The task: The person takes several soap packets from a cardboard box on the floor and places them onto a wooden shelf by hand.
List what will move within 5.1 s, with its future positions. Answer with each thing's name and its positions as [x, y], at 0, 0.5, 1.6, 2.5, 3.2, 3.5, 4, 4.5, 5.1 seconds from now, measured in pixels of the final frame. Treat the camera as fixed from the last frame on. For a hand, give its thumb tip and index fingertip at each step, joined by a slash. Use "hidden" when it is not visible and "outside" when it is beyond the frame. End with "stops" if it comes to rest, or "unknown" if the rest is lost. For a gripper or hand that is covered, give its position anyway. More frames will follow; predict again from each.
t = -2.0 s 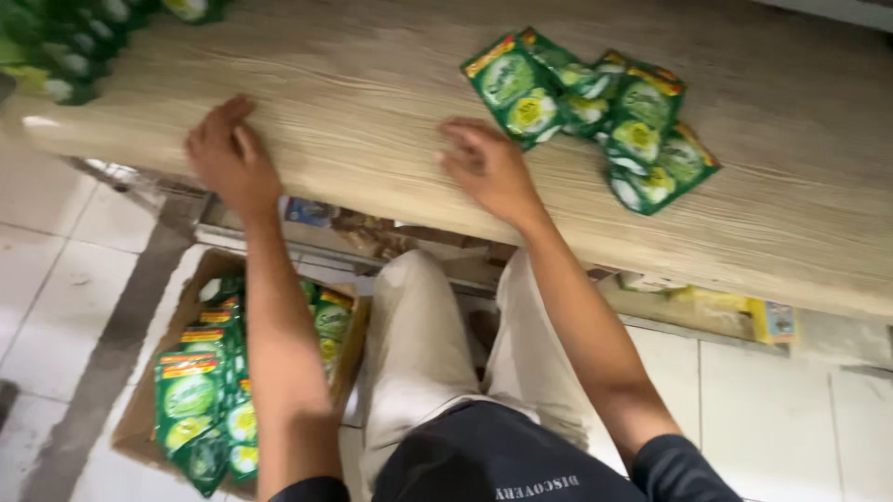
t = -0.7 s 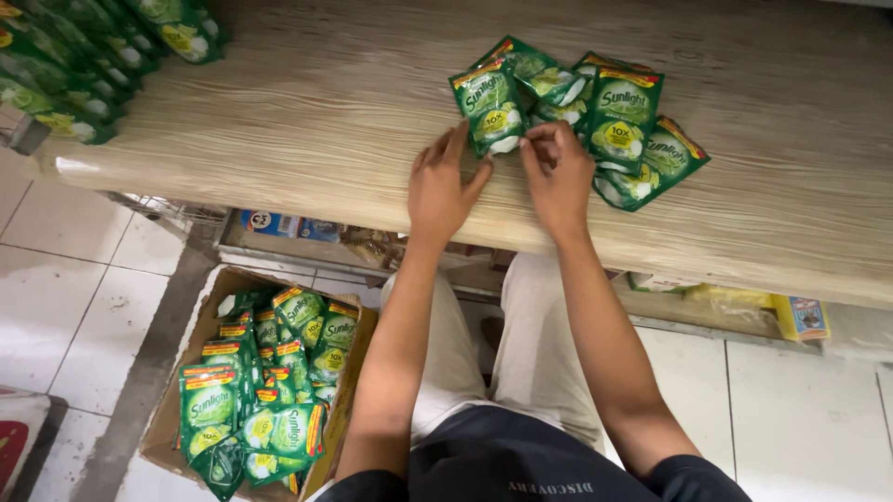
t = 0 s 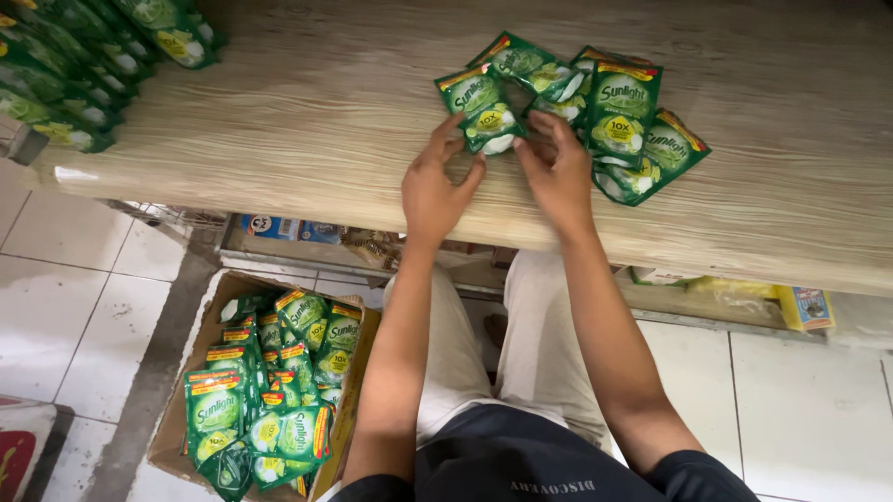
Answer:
green Sunlight soap packet: [480, 109] [478, 120] [475, 133] [473, 134] [667, 210] [802, 319] [878, 394] [882, 400] [874, 396]
left hand: [482, 156]/[455, 112] [472, 151]/[445, 112] [442, 143]/[436, 123] [455, 133]/[438, 125] [643, 228]/[633, 202] [758, 322]/[756, 299] [827, 390]/[824, 366] stops
right hand: [515, 142]/[531, 113] [518, 142]/[534, 123] [531, 143]/[527, 136] [539, 135]/[531, 149] [724, 279]/[723, 286] [840, 381]/[822, 377] [889, 458]/[871, 462] [892, 457]/[862, 448] [872, 437]/[848, 439]

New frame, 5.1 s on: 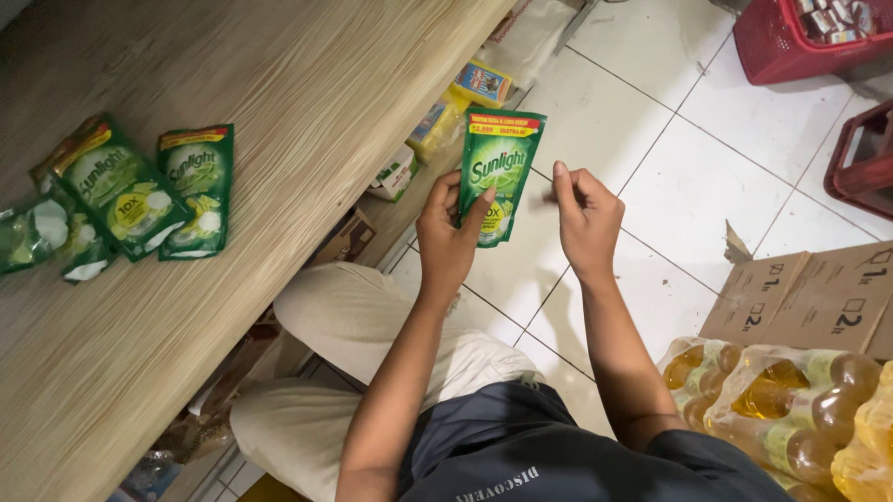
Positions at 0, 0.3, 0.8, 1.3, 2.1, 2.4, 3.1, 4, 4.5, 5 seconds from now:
green Sunlight soap packet: [498, 174] [498, 182] [468, 221] [230, 285] [23, 393] outside outside outside outside outside
left hand: [492, 192]/[479, 176] [490, 198]/[477, 178] [431, 208]/[445, 200] [219, 269]/[234, 249] [110, 388]/[77, 368] [71, 430]/[36, 417] outside outside outside outside
right hand: [553, 171]/[550, 185] [565, 172]/[545, 166] [502, 197]/[498, 198] [315, 240]/[312, 232] [156, 341]/[155, 321] [127, 367]/[132, 339] outside outside outside [14, 254]/outside

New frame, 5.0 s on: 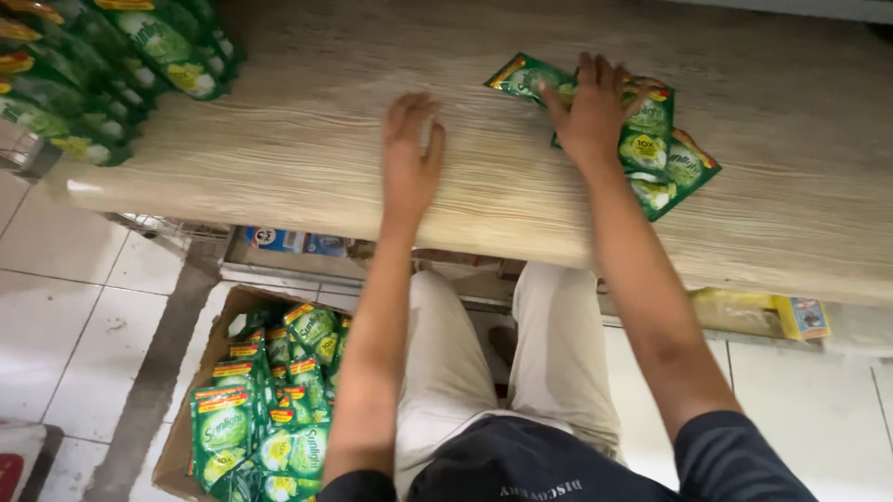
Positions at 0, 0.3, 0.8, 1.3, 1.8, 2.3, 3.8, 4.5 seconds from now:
green Sunlight soap packet: [533, 79] [514, 92] [484, 100] [475, 98] [475, 101] [441, 92] [182, 76] [169, 72]
left hand: [439, 130]/[430, 102] [444, 135]/[433, 104] [461, 146]/[453, 110] [455, 143]/[452, 116] [463, 133]/[445, 104] [439, 131]/[402, 87] [246, 173]/[181, 146] [245, 164]/[196, 133]
right hand: [544, 84]/[584, 50] [537, 98]/[559, 114] [481, 157]/[490, 106] [494, 139]/[491, 106] [508, 126]/[497, 102] [483, 144]/[481, 100] [217, 119]/[230, 106] [212, 117]/[220, 78]

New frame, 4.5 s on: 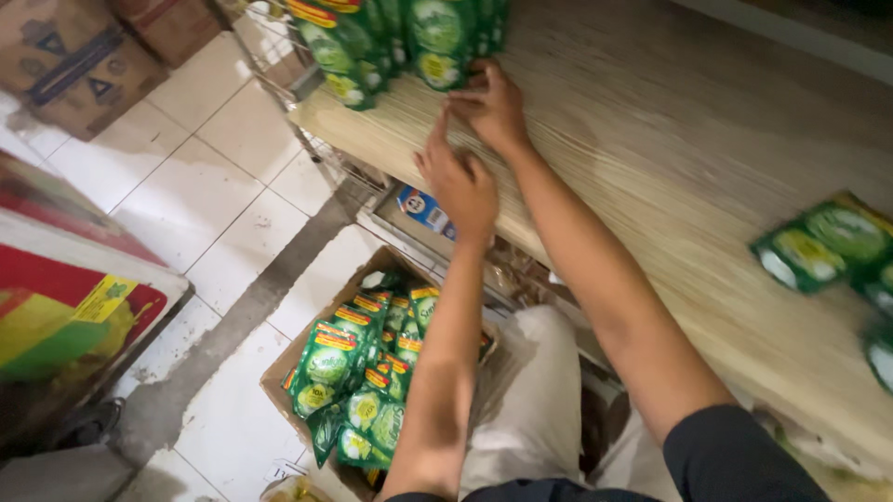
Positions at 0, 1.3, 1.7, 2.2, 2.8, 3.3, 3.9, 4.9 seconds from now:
green Sunlight soap packet: [823, 244] [696, 247] [703, 249] [711, 249] [692, 282] [734, 263] [645, 219] [424, 42]
left hand: [466, 156]/[443, 113] [701, 327]/[697, 283] [702, 321]/[707, 284] [700, 315]/[709, 282] [689, 291]/[690, 263] [711, 268]/[720, 259] [558, 186]/[568, 169] [435, 166]/[427, 134]
right hand: [448, 97]/[471, 63] [729, 329]/[750, 295] [738, 328]/[750, 300] [756, 324]/[791, 290] [745, 371]/[763, 348] [770, 317]/[775, 306] [633, 256]/[644, 248] [432, 89]/[440, 86]

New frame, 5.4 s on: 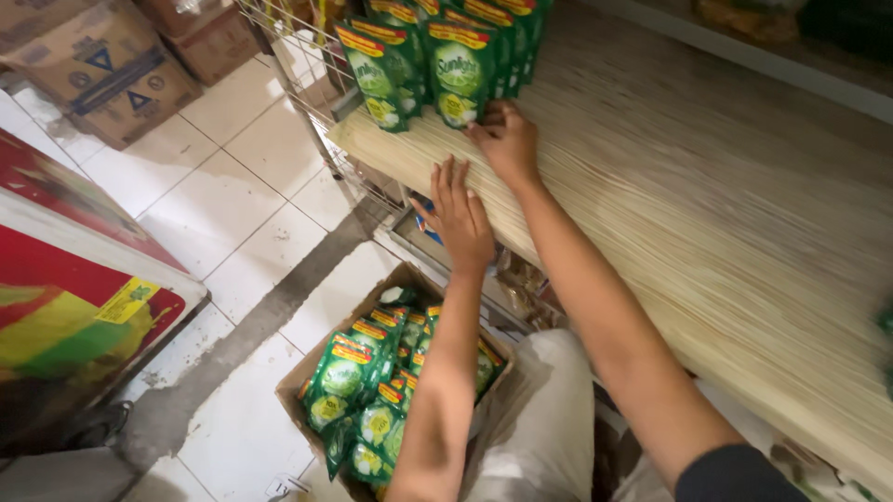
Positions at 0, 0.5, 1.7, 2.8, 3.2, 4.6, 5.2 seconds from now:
green Sunlight soap packet: outside outside [815, 333] [803, 356] [828, 383] [504, 129] [441, 96]
left hand: [470, 190]/[466, 161] [510, 207]/[501, 174] [779, 397]/[805, 363] [763, 365]/[752, 338] [789, 411]/[799, 366] [500, 225]/[486, 186] [492, 224]/[473, 186]
right hand: [469, 125]/[482, 109] [598, 246]/[608, 218] [817, 415]/[851, 391] [827, 451]/[845, 413] [848, 440]/[847, 417] [506, 173]/[518, 166] [448, 137]/[467, 135]

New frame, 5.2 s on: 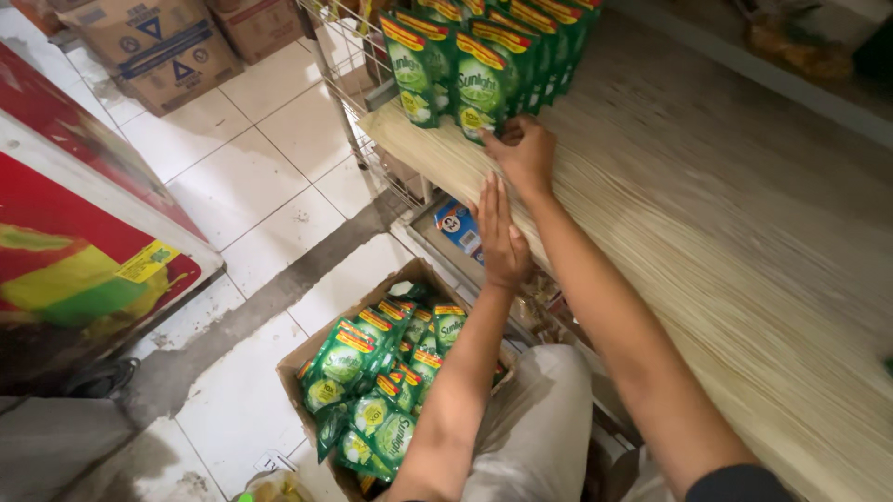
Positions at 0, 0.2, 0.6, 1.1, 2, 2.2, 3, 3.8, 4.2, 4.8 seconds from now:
green Sunlight soap packet: outside outside outside outside [738, 333] [741, 336] [741, 344] [735, 314] [548, 168] [474, 106]
left hand: [513, 223]/[500, 184] [515, 217]/[504, 178] [512, 216]/[512, 178] [588, 264]/[560, 221] [727, 411]/[748, 383] [719, 408]/[734, 386] [732, 375]/[736, 346] [617, 278]/[620, 251] [508, 218]/[496, 193] [499, 215]/[490, 191]
right hand: [482, 134]/[500, 134] [500, 145]/[512, 136] [612, 256]/[622, 238] outside [789, 439]/[810, 422] [794, 439]/[821, 434] [793, 439]/[824, 413] [714, 356]/[733, 355] [537, 212]/[556, 211] [472, 148]/[487, 143]

